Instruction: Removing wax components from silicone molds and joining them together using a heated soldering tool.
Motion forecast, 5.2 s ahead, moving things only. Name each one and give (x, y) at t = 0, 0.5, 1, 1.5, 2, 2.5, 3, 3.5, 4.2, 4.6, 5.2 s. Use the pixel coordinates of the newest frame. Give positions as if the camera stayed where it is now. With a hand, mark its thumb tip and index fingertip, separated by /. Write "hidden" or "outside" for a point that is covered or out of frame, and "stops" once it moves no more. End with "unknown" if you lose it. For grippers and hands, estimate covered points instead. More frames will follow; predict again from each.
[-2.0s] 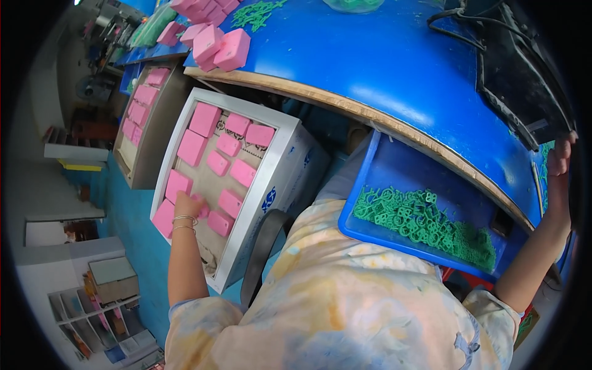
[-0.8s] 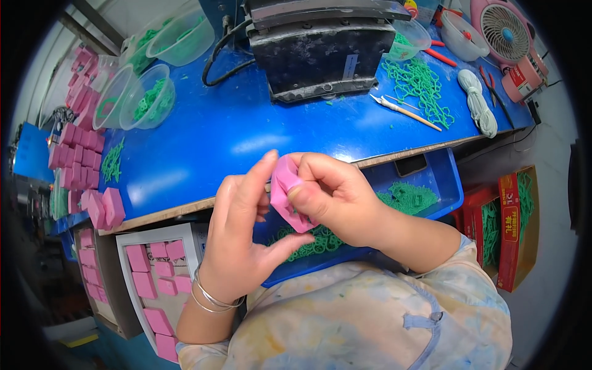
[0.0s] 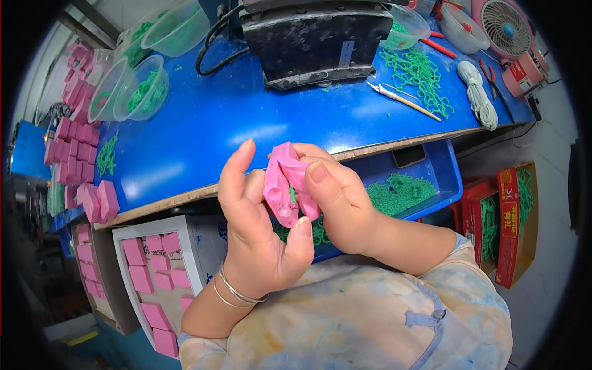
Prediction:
pink silicone mold: (286, 184) (297, 171) (233, 198) (269, 221) (267, 218) (261, 220) (276, 228) (270, 157) (267, 215) (237, 134) (235, 137)
green wax component: (292, 195) (280, 186) (210, 174) (263, 215) (263, 208) (254, 208) hidden hidden (271, 191) (303, 153) (277, 187)
left hand: (294, 213)/(245, 140) (293, 210)/(254, 148) (154, 166)/(215, 155) (210, 177)/(260, 166) (208, 169)/(271, 167) (205, 168)/(263, 144) (218, 177)/(275, 151) (287, 183)/(298, 160) (184, 167)/(264, 137) (276, 161)/(206, 104) (287, 190)/(277, 175)
right hand: (306, 171)/(284, 194) (352, 125)/(293, 145) (285, 233)/(292, 243) (277, 225)/(253, 194) (286, 210)/(270, 176) (293, 189)/(289, 179) (268, 208)/(268, 197) (270, 248)/(260, 230) (299, 187)/(297, 178) (335, 147)/(325, 137) (304, 180)/(295, 170)

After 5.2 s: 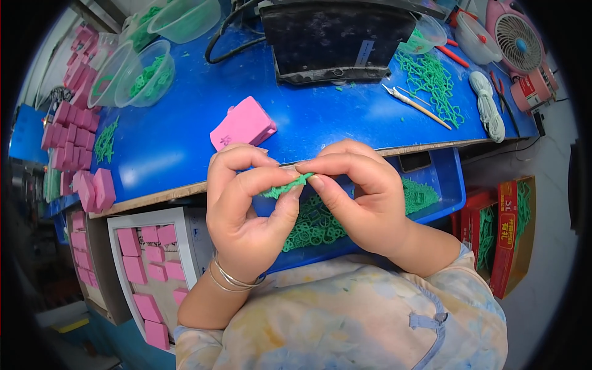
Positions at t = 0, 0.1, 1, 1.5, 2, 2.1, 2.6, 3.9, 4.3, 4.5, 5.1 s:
green wax component: (287, 187) (291, 192) (289, 204) (302, 204) (285, 205) (278, 206) (291, 202) (299, 207) stops
black-handled soldering tool: (508, 109) (508, 109) (508, 109) (508, 109) (508, 109) (508, 109) (505, 105) (372, 224) (364, 233) (374, 238) (364, 257)
left hand: (296, 190)/(289, 174) (293, 193)/(289, 180) (305, 211)/(295, 192) (308, 219)/(298, 196) (293, 211)/(282, 197) (289, 210)/(278, 198) (296, 208)/(286, 196) (299, 220)/(292, 201) (300, 224)/(296, 205) stops
right hand: (316, 181)/(307, 170) (314, 183)/(310, 174) (312, 200)/(318, 201) (314, 203)/(323, 202) (332, 181)/(344, 174) (399, 132)/(408, 131) (513, 118)/(513, 118) (384, 254)/(379, 236) (374, 260)/(375, 243) (382, 268)/(385, 252) (374, 290)/(375, 271)

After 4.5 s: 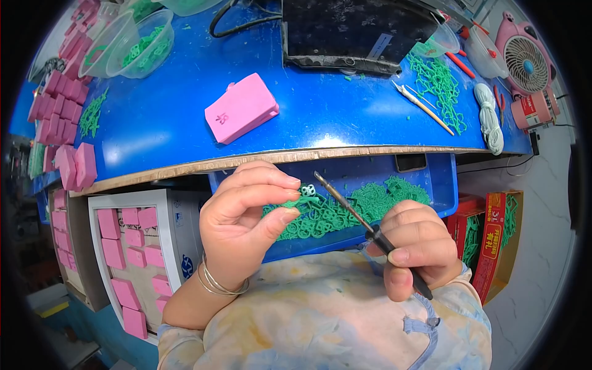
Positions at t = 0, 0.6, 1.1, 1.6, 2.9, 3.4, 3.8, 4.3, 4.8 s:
green wax component: (300, 202) (299, 202) (294, 201) (274, 213) (302, 212) (310, 208) (306, 217) (296, 223) (292, 208)
black-handled soldering tool: (378, 238) (365, 257) (369, 256) (381, 246) (380, 186) (348, 188) (349, 187) (329, 195) (379, 238)
left hand: (297, 217)/(292, 198) (299, 219)/(295, 195) (299, 219)/(292, 198) (296, 211)/(289, 193) (291, 217)/(297, 191) (301, 218)/(301, 196) (285, 224)/(295, 198) (296, 226)/(303, 201) (299, 220)/(294, 202)
right hand: (385, 269)/(392, 252) (375, 292)/(378, 272) (379, 287)/(385, 272) (387, 279)/(397, 266) (343, 240)/(350, 206) (321, 215)/(320, 193) (324, 214)/(323, 188) (312, 236)/(311, 209) (384, 295)/(360, 256)

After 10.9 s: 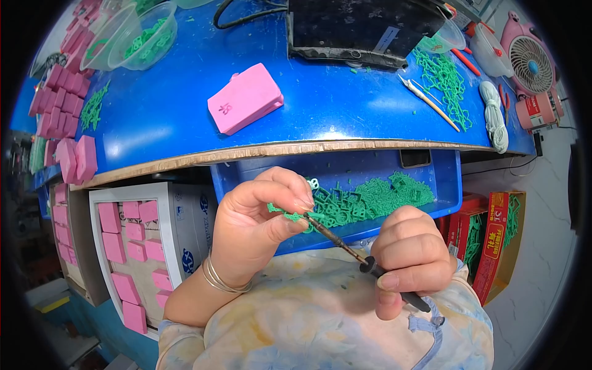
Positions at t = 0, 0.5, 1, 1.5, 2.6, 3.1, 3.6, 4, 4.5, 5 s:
green wax component: (292, 215) (292, 213) (291, 209) (296, 201) (293, 212) (294, 212) (295, 213) (296, 214) (320, 224) (351, 281)
black-handled soldering tool: (370, 265) (372, 263) (372, 263) (376, 259) (367, 259) (365, 259) (360, 257) (395, 203) (375, 190) (371, 210)
left hand: (309, 229)/(298, 212) (309, 225)/(289, 209) (308, 230)/(292, 208) (302, 219)/(292, 196) (303, 220)/(293, 206) unknown
right hand: (379, 299)/(384, 279) (381, 293)/(387, 277) (382, 290)/(387, 275) (384, 286)/(391, 271) (376, 290)/(380, 275) (375, 293)/(378, 274) (370, 287)/(373, 271) (355, 255)/(356, 234) (339, 221)/(345, 206) (371, 255)/(359, 243)

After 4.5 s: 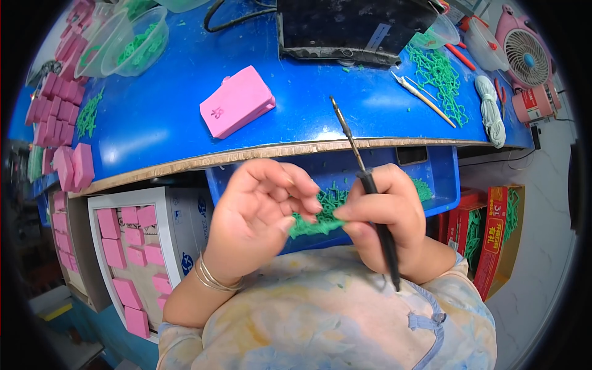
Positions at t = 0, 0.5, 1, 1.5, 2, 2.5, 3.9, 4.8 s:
green wax component: (314, 226) (347, 282) (307, 216) (309, 217) (294, 209) (291, 202) (289, 203) (308, 218)
black-handled soldering tool: (370, 190) (366, 211) (362, 194) (366, 194) (383, 239) (366, 258) (380, 259) (340, 198)
left hand: (297, 215)/(285, 178) (258, 169)/(272, 181) (322, 245)/(316, 193) (315, 232)/(316, 203) (303, 214)/(290, 199) (297, 207)/(283, 191) (293, 206)/(282, 194) (313, 232)/(301, 208)
right hand: (334, 222)/(340, 207) (367, 256)/(354, 244) (328, 215)/(332, 203) (323, 226)/(329, 211) (398, 301)/(361, 260) (373, 292)/(379, 270) (379, 298)/(381, 274) (316, 212)/(317, 197)

